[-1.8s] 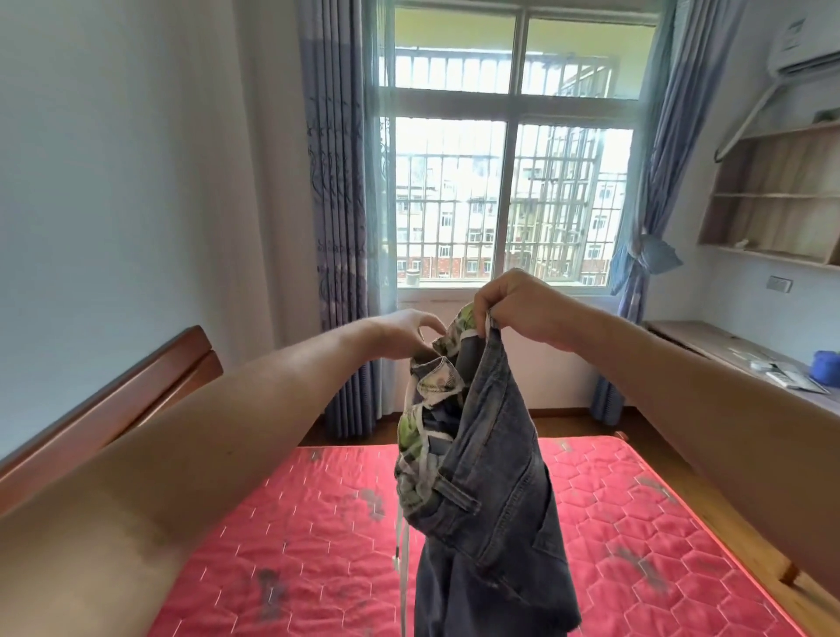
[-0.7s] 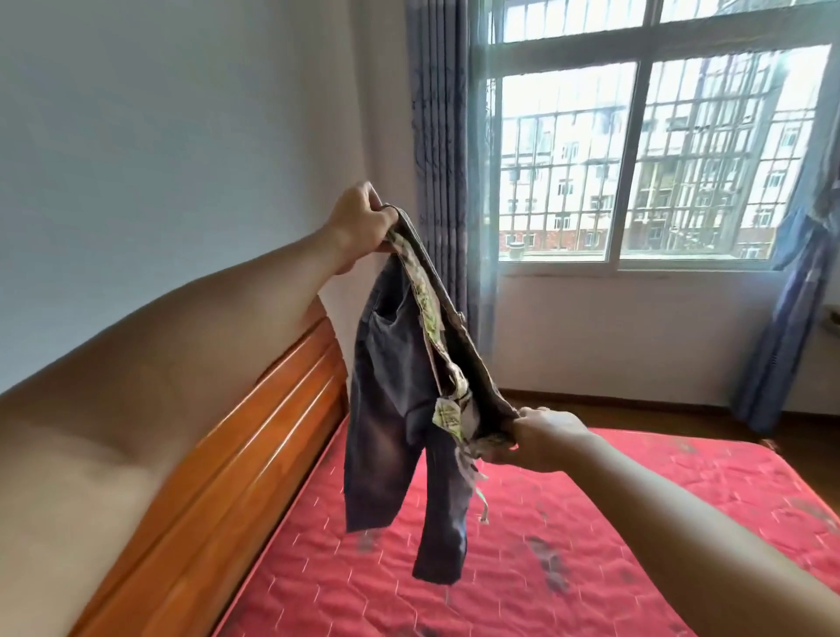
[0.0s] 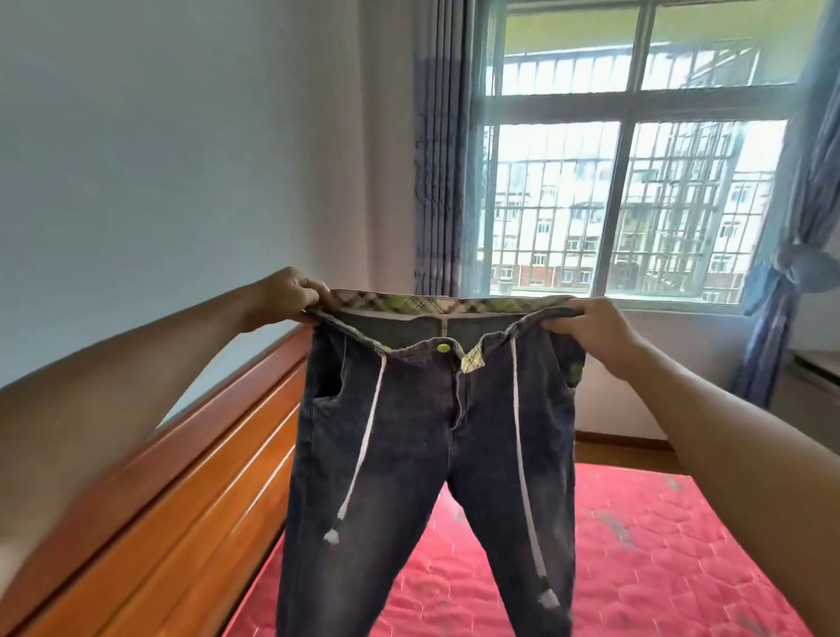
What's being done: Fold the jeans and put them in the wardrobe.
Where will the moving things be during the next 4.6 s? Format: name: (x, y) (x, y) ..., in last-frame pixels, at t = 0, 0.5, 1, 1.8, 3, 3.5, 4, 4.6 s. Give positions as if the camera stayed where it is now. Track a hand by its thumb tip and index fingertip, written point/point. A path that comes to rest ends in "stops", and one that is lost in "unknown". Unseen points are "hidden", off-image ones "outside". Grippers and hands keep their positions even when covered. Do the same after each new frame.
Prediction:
blue denim jeans: (440, 447) (476, 450) (458, 444) (497, 441) (473, 438) (522, 426) (557, 422) (490, 406)
left hand: (311, 305)/(333, 317) (362, 331)/(356, 340) (352, 290)/(348, 294) (470, 313)/(483, 315) (474, 294)/(498, 268) (445, 280)/(457, 278) (544, 289)/(534, 275) (502, 231)/(493, 219)
right hand: (543, 328)/(543, 321) (575, 309)/(615, 324) (602, 315)/(607, 291) (548, 318)/(539, 319) (561, 367)/(547, 358) (561, 279)/(570, 247) (563, 264)/(579, 231) (552, 382)/(546, 396)

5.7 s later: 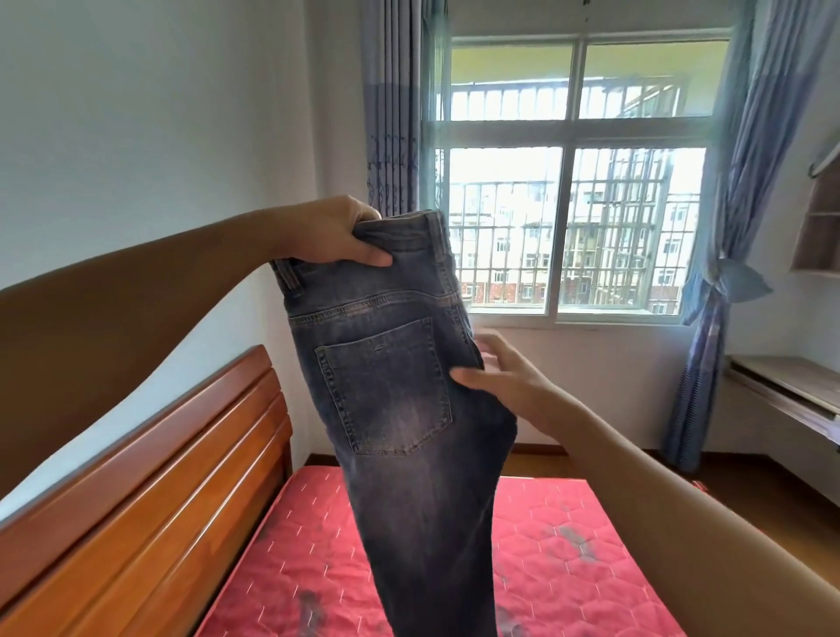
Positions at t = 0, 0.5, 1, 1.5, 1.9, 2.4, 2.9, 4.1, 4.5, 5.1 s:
blue denim jeans: (409, 433) (411, 446) (401, 443) (436, 448) (494, 512) outside outside outside outside outside
left hand: (391, 261)/(384, 254) (430, 263)/(413, 257) (410, 246)/(397, 238) (425, 286)/(422, 255) (398, 340)/(389, 307) (415, 410)/(398, 351) (411, 524)/(399, 472) (410, 522)/(400, 500) outside outside
right hand: (450, 374)/(459, 350) (431, 332)/(427, 328) (486, 426)/(489, 427) (465, 281)/(455, 268) (518, 323)/(504, 307) (666, 428)/(655, 403) (582, 534)/(586, 502) (460, 531)/(472, 513) outside outside

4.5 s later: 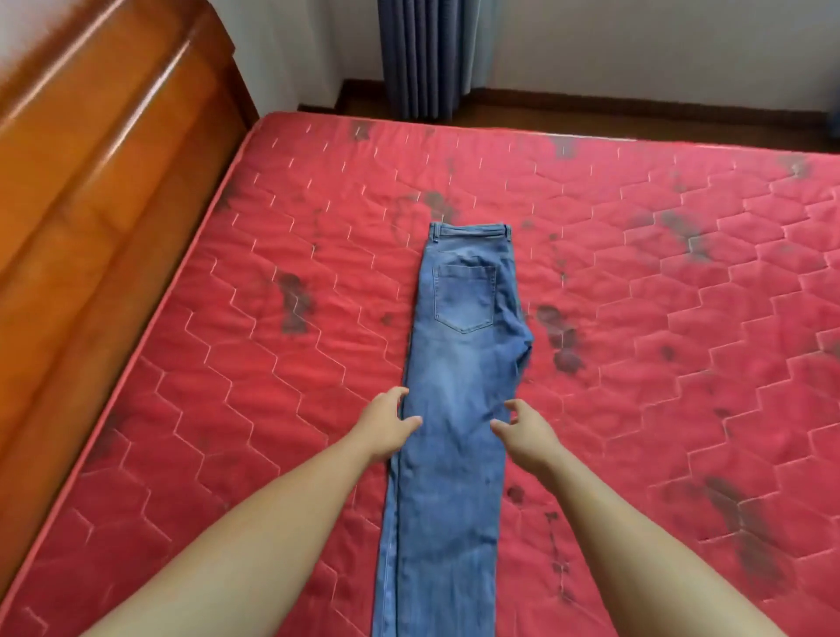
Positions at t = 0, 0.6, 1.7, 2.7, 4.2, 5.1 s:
blue denim jeans: (454, 427) (455, 445) (443, 446) (445, 443) (452, 399) (465, 450)
left hand: (420, 421)/(408, 394) (415, 557)/(404, 541) (385, 626)/(387, 620) (396, 511)/(399, 509) (402, 484)/(402, 462) (404, 608)/(411, 601)
right hand: (491, 424)/(505, 408) (471, 570)/(477, 569) outside (452, 597)/(442, 595) (458, 462)/(462, 470) (461, 618)/(453, 607)

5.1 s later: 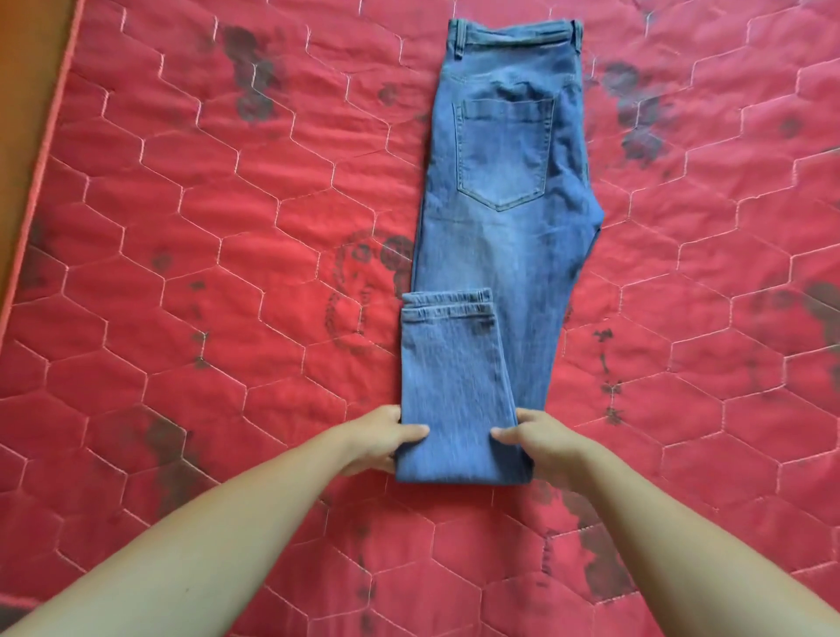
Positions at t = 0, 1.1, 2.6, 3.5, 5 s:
blue denim jeans: (499, 263) (500, 260) (497, 304) stops
left hand: (427, 431)/(434, 426) (436, 390)/(440, 391) (490, 323)/(504, 261) (487, 325)/(498, 251) (494, 214)/(479, 152)
right hand: (493, 439)/(483, 430) (497, 407)/(489, 408) (587, 304)/(564, 325) (519, 328)/(539, 277) (496, 221)/(532, 152)

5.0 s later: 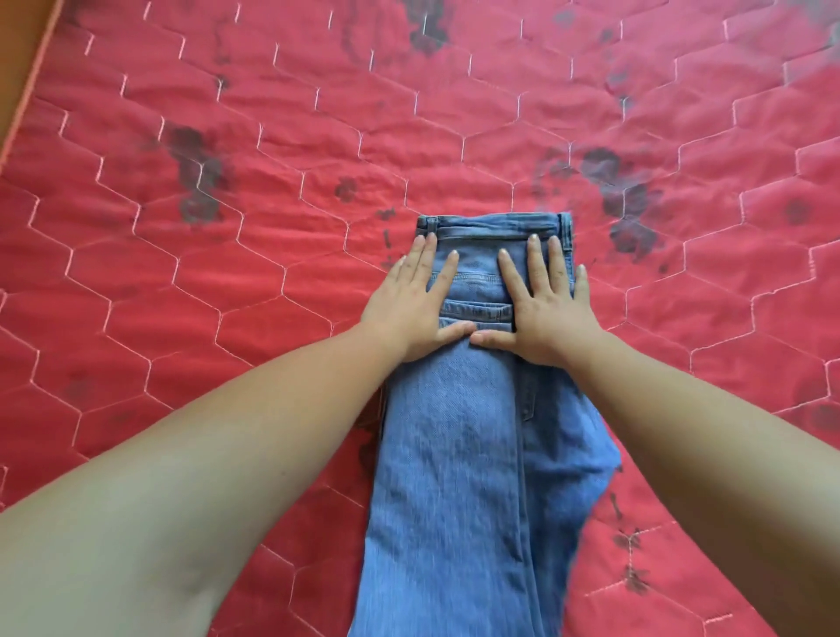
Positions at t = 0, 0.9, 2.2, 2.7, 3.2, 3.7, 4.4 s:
blue denim jeans: (486, 427) (486, 427) (478, 452) (485, 424) (484, 421) (483, 425) (483, 448)
left hand: (468, 322)/(449, 251) (416, 632)/(414, 549) (434, 370)/(424, 344) (436, 295)/(428, 288) (413, 527)/(422, 518) (403, 562)/(395, 564) (315, 588)/(386, 540)
right hand: (470, 333)/(508, 249) (452, 623)/(484, 545) (475, 383)/(464, 367) (498, 300)/(504, 300) (507, 557)/(506, 558) (517, 593)/(536, 603) outside/(514, 624)

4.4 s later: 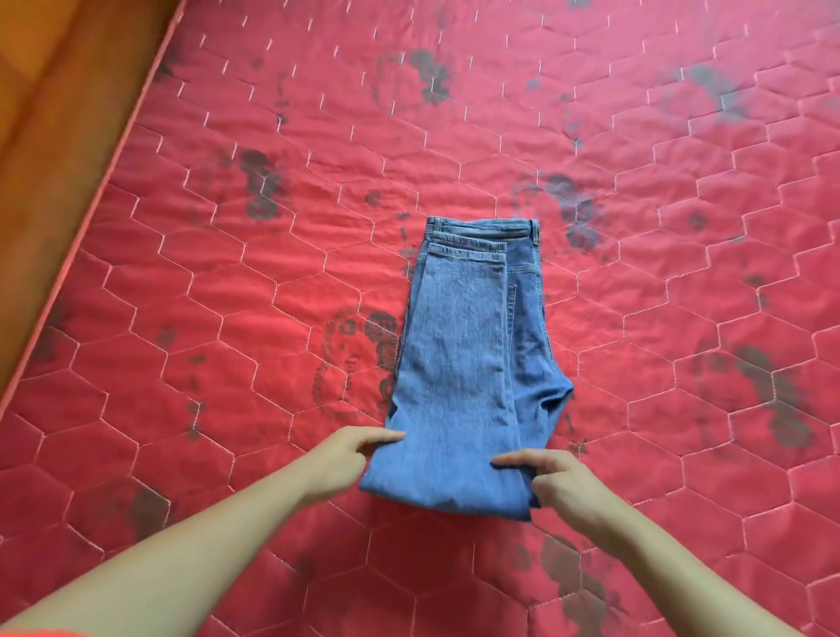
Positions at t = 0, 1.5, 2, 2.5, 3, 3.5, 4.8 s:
blue denim jeans: (472, 368) (468, 361) (473, 362) (468, 362) (468, 362) (468, 362) (472, 322)
left hand: (353, 464)/(403, 438) (413, 385)/(417, 384) (410, 348)/(411, 339) (446, 390)/(441, 336) (440, 399)/(435, 343) (450, 333)/(445, 281) (421, 316)/(427, 282)
right hand: (543, 498)/(493, 471) (504, 404)/(500, 402) (514, 354)/(508, 353) (480, 369)/(488, 327) (485, 388)/(500, 345) (467, 323)/(485, 280) (520, 322)/(525, 292)

